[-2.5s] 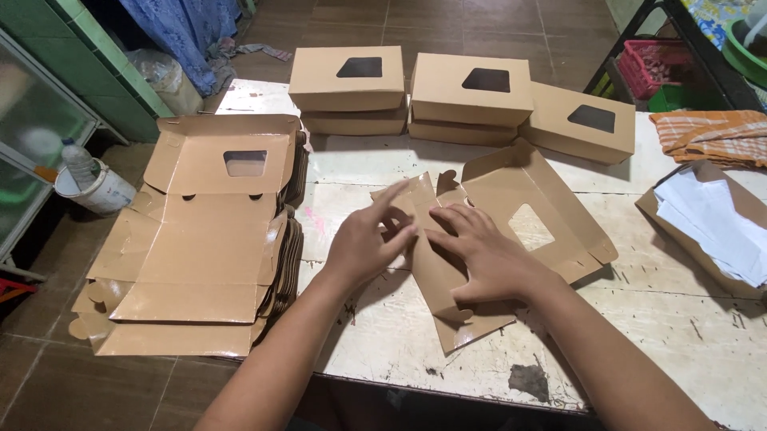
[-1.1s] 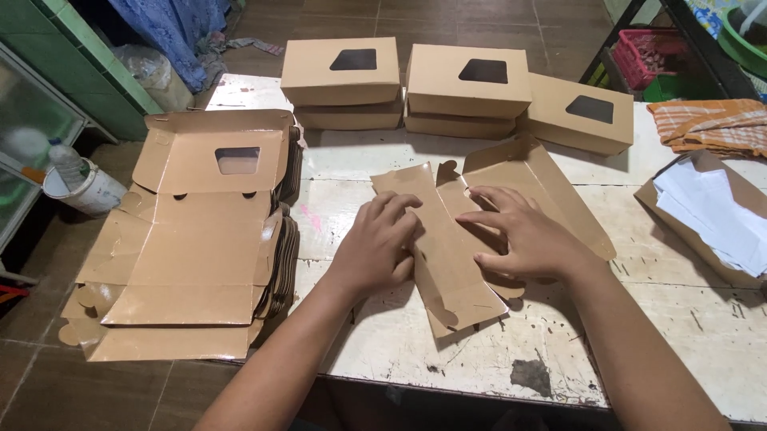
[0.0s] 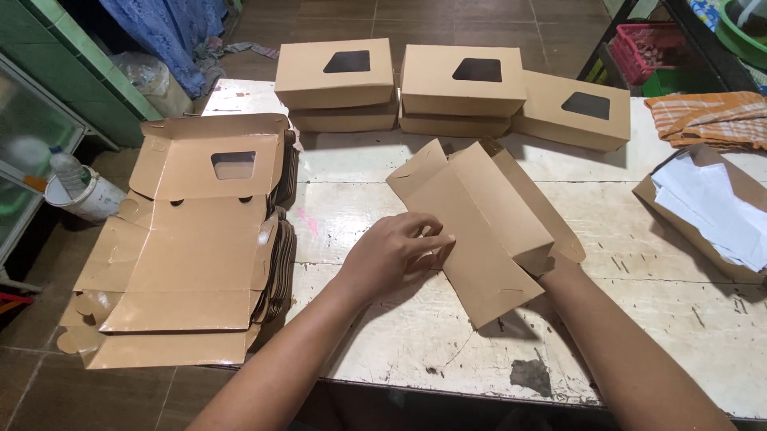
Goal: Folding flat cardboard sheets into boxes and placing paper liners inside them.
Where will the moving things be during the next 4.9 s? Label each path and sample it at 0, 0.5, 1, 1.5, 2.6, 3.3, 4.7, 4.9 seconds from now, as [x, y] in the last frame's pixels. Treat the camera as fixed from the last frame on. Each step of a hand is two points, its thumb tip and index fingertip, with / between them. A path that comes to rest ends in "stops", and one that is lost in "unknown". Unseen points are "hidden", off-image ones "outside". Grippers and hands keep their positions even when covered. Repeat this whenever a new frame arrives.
brown cardboard box blank with window: [485, 227] [484, 226] [456, 266] [471, 286] [492, 251] [489, 248] [484, 239] [487, 239]
left hand: [433, 259]/[450, 246] [427, 248]/[437, 215] [393, 226]/[398, 183] [466, 219]/[494, 167] [428, 206]/[424, 213] [422, 209]/[426, 185] [406, 189]/[385, 146] [415, 206]/[426, 152]
right hand: [477, 274]/[438, 250] [467, 297]/[439, 253] [465, 325]/[447, 261] [475, 305]/[460, 282] [473, 278]/[476, 246] [471, 265]/[474, 244] [465, 250]/[459, 230] [466, 248]/[458, 230]

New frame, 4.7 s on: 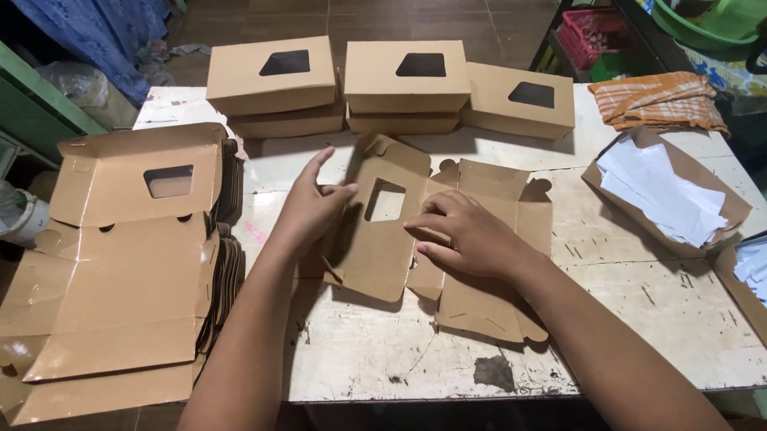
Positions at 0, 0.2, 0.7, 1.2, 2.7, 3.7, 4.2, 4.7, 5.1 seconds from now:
brown cardboard box blank with window: [437, 237] [438, 237] [412, 237] [401, 236] [410, 229] [404, 228] [403, 230] [394, 228] [394, 228]
left hand: [353, 192]/[330, 148] [362, 209]/[368, 153] [401, 279]/[376, 198] [438, 258]/[418, 180] [463, 182]/[468, 170] [480, 200]/[485, 191] [473, 198]/[481, 189] [466, 187]/[468, 176] [468, 191]/[470, 177]
right hand: [418, 249]/[412, 230] [420, 247]/[411, 229] [498, 175]/[506, 159] [489, 193]/[485, 186] [540, 151]/[503, 168] [480, 187]/[492, 198] [484, 197]/[501, 202] [511, 163]/[470, 139] [494, 184]/[453, 153]

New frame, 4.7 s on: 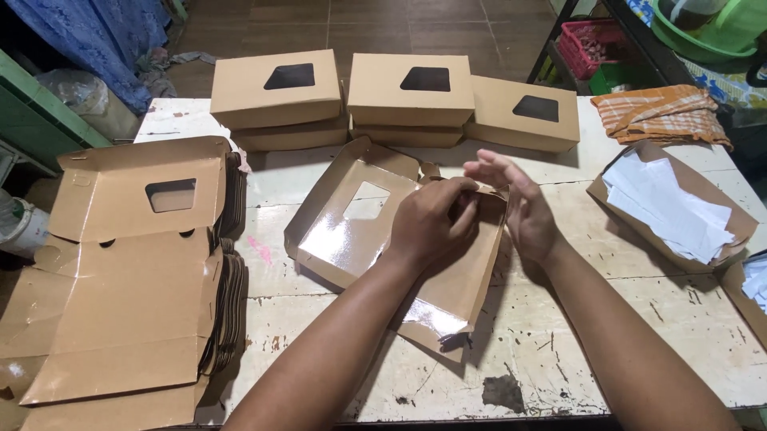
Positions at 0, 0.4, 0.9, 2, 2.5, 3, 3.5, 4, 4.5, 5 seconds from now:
brown cardboard box blank with window: [401, 242] [401, 242] [403, 242] [395, 240] [393, 240] [392, 241] [391, 236] [418, 226] [405, 226] [392, 223]
left hand: [473, 201]/[476, 190] [476, 205]/[477, 191] [481, 205]/[481, 188] [470, 194]/[468, 186] [460, 192]/[464, 183] [461, 193]/[463, 183] [480, 198]/[480, 176] [461, 340]/[489, 254] [452, 275]/[452, 269] [443, 248]/[449, 243]
right hand: [520, 178]/[477, 152] [503, 199]/[460, 167] [510, 198]/[457, 182] [490, 186]/[494, 168] [490, 183]/[502, 157] [485, 181]/[466, 169] [497, 176]/[479, 169] [520, 165]/[507, 156] [505, 186]/[478, 188] [487, 248]/[488, 246]

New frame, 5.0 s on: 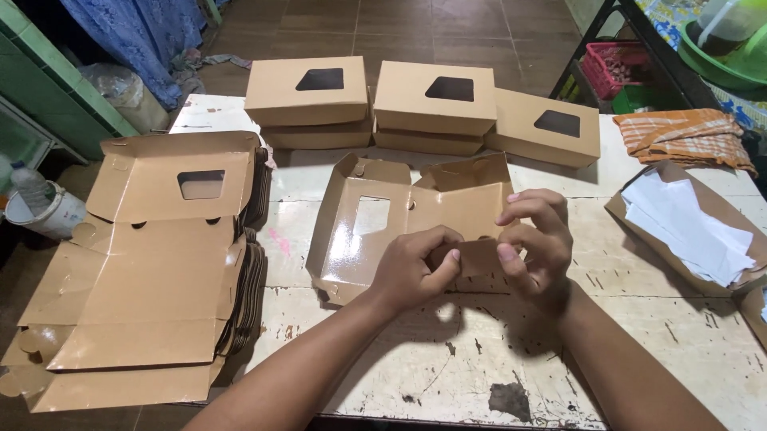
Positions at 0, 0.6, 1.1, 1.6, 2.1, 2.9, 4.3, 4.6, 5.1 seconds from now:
brown cardboard box blank with window: [410, 225] [405, 224] [403, 227] [403, 226] [402, 226] [396, 224] [439, 164] [435, 163] [491, 161]
left hand: [459, 253]/[465, 249] [451, 243]/[461, 242] [458, 240]/[467, 245] [457, 238]/[467, 244] [459, 237]/[472, 232] [473, 257]/[475, 240] [433, 203]/[425, 197] [411, 203]/[423, 195] [454, 229]/[459, 194]
right hand: [503, 254]/[503, 254] [517, 232]/[514, 241] [477, 235]/[493, 230] [473, 237]/[477, 214] [487, 231]/[470, 215] [484, 247]/[490, 241] [448, 257]/[443, 253] [453, 249]/[452, 245] [452, 245]/[452, 232]

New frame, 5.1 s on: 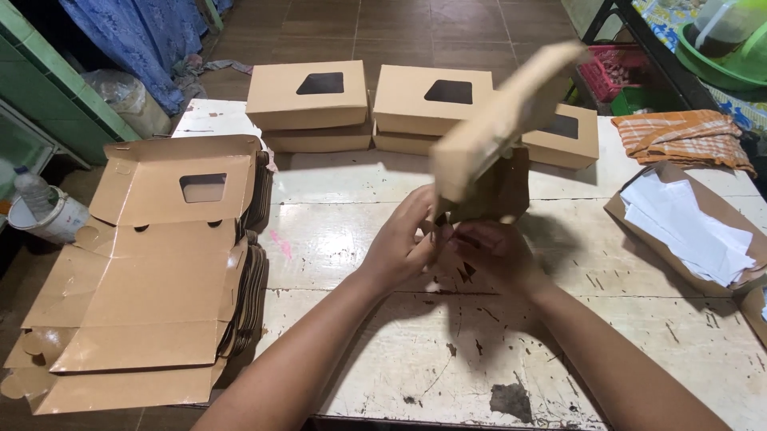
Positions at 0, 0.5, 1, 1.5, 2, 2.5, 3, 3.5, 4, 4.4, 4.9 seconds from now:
brown cardboard box blank with window: [489, 162] [509, 222] [511, 223] [512, 223] [509, 224] [485, 167] [479, 164] [486, 166] [487, 169] [480, 167] [467, 165]
left hand: [453, 229]/[458, 195] [451, 234]/[460, 191] [446, 233]/[457, 192] [444, 227]/[455, 192] [444, 225]/[449, 193] [428, 209]/[428, 219] [417, 201]/[429, 234] [420, 206]/[434, 234] [426, 209]/[434, 235] [422, 206]/[433, 227] [412, 194]/[434, 205]
right hand: [451, 245]/[451, 233] [456, 245]/[458, 231] [485, 246]/[485, 237] [480, 255]/[480, 249] [460, 235]/[459, 232] [454, 234]/[452, 234] [451, 237]/[446, 230] [452, 235]/[447, 233] [450, 237]/[449, 234] [447, 246]/[450, 242] [445, 253]/[447, 254]

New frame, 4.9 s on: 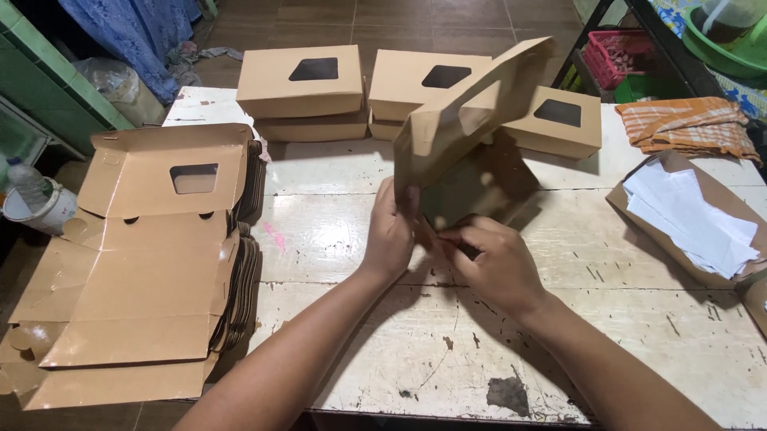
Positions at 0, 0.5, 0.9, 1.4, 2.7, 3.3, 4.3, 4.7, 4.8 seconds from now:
brown cardboard box blank with window: [467, 153] [419, 162] [432, 167] [435, 172] [426, 165] [426, 166] [431, 171] [445, 167] [447, 167]
left hand: [410, 184]/[432, 195] [358, 158]/[377, 175] [357, 160]/[361, 166] [392, 169]/[370, 152] [460, 238]/[453, 231] [461, 237]/[447, 236] [462, 237]/[449, 231] [474, 287]/[460, 253] [469, 279]/[459, 259]
right hand: [444, 245]/[446, 246] [529, 187]/[526, 160] [526, 172]/[501, 169] [516, 201]/[498, 186] [459, 226]/[456, 197] [457, 224]/[457, 206] [466, 221]/[462, 203] [513, 185]/[508, 184] [524, 181]/[517, 178]

